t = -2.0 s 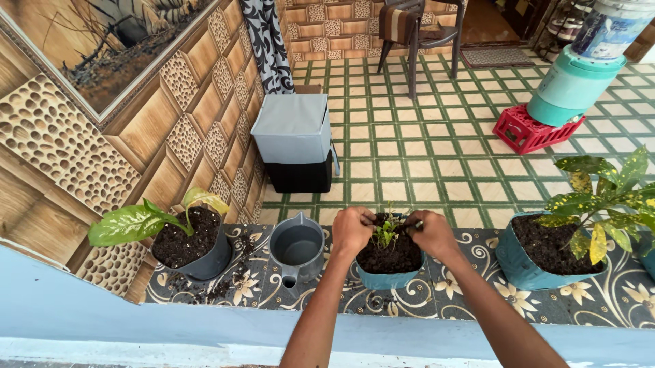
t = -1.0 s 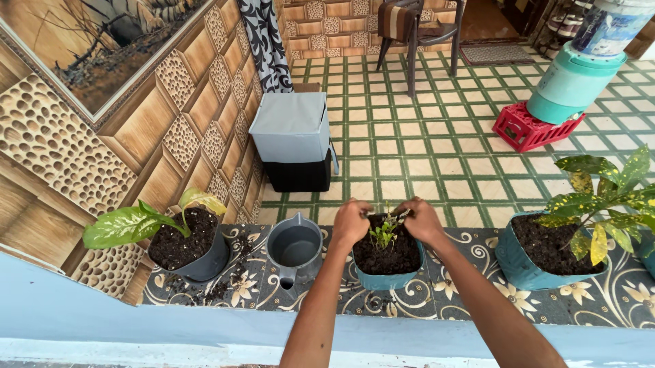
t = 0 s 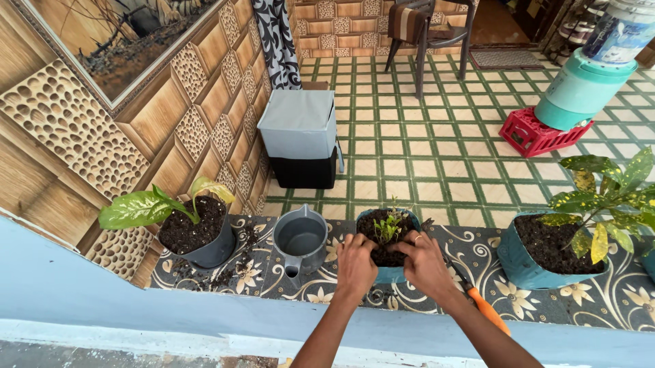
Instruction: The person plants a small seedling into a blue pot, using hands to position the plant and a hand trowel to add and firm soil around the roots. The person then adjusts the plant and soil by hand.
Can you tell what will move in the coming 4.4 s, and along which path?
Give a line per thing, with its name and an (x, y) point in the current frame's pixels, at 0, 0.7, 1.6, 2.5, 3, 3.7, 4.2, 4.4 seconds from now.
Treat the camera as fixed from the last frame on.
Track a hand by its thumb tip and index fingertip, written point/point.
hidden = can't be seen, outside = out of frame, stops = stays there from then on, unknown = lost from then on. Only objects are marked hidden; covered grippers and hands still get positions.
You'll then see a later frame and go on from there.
left hand: (365, 257)/(374, 247) (359, 254)/(366, 236) (358, 248)/(364, 227) (357, 249)/(358, 243) stops
right hand: (411, 260)/(393, 248) (427, 253)/(408, 237) (428, 247)/(411, 229) (377, 261)/(370, 246) (384, 262)/(368, 250) (416, 262)/(393, 253) (431, 253)/(407, 242) (441, 252)/(417, 239)

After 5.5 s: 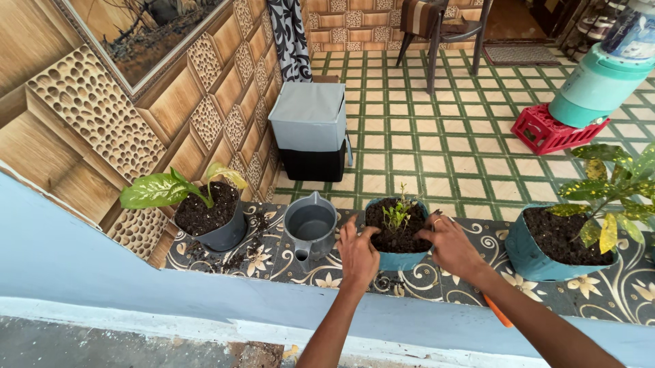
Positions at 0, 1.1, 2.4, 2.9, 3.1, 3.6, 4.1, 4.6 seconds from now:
left hand: (365, 246)/(375, 233) (369, 234)/(372, 221) (371, 227)/(377, 222) (373, 230)/(375, 229) stops
right hand: (441, 247)/(418, 235) (439, 238)/(421, 225) (421, 235)/(411, 223) (417, 231)/(412, 225) (417, 231)/(411, 226) (417, 233)/(409, 226) stops

